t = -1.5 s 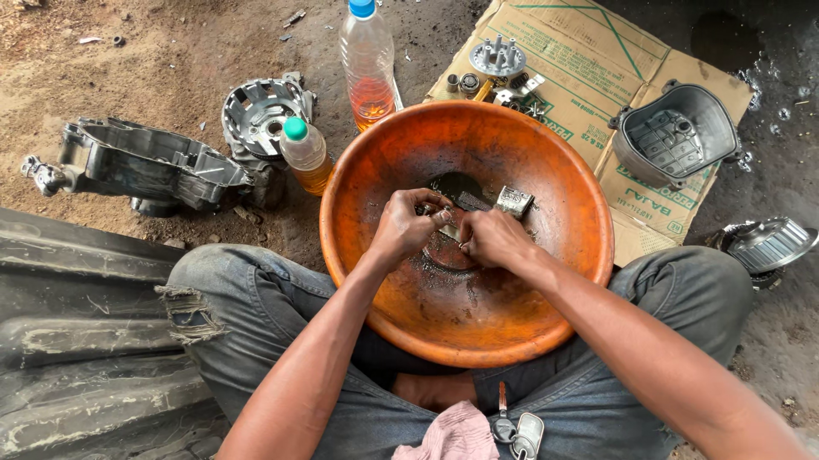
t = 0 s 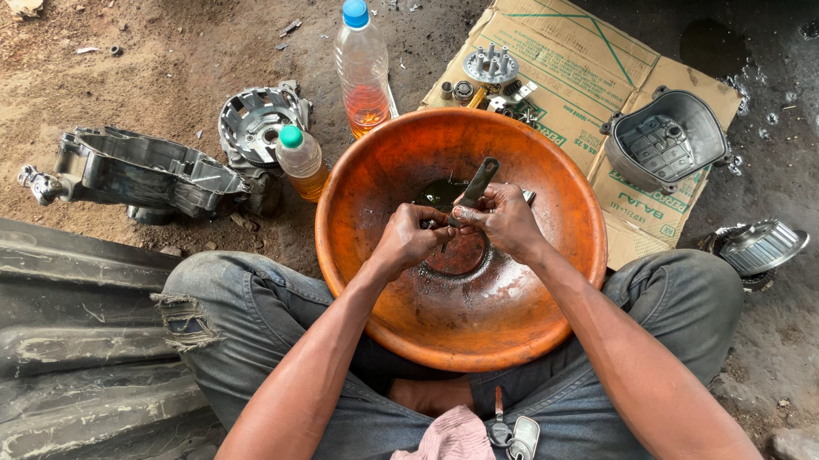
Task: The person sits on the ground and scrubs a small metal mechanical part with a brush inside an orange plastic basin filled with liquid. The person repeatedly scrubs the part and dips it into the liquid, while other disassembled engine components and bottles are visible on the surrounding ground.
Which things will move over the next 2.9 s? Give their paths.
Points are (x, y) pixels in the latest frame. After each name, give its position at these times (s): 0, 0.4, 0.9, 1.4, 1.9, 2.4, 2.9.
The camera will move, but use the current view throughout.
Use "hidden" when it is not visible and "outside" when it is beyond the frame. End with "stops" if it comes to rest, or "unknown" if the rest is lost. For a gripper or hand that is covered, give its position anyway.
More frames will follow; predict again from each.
flat metal scraper blade: (476, 187) (471, 191) (471, 200) (483, 188) (467, 198) (465, 204) (477, 193)

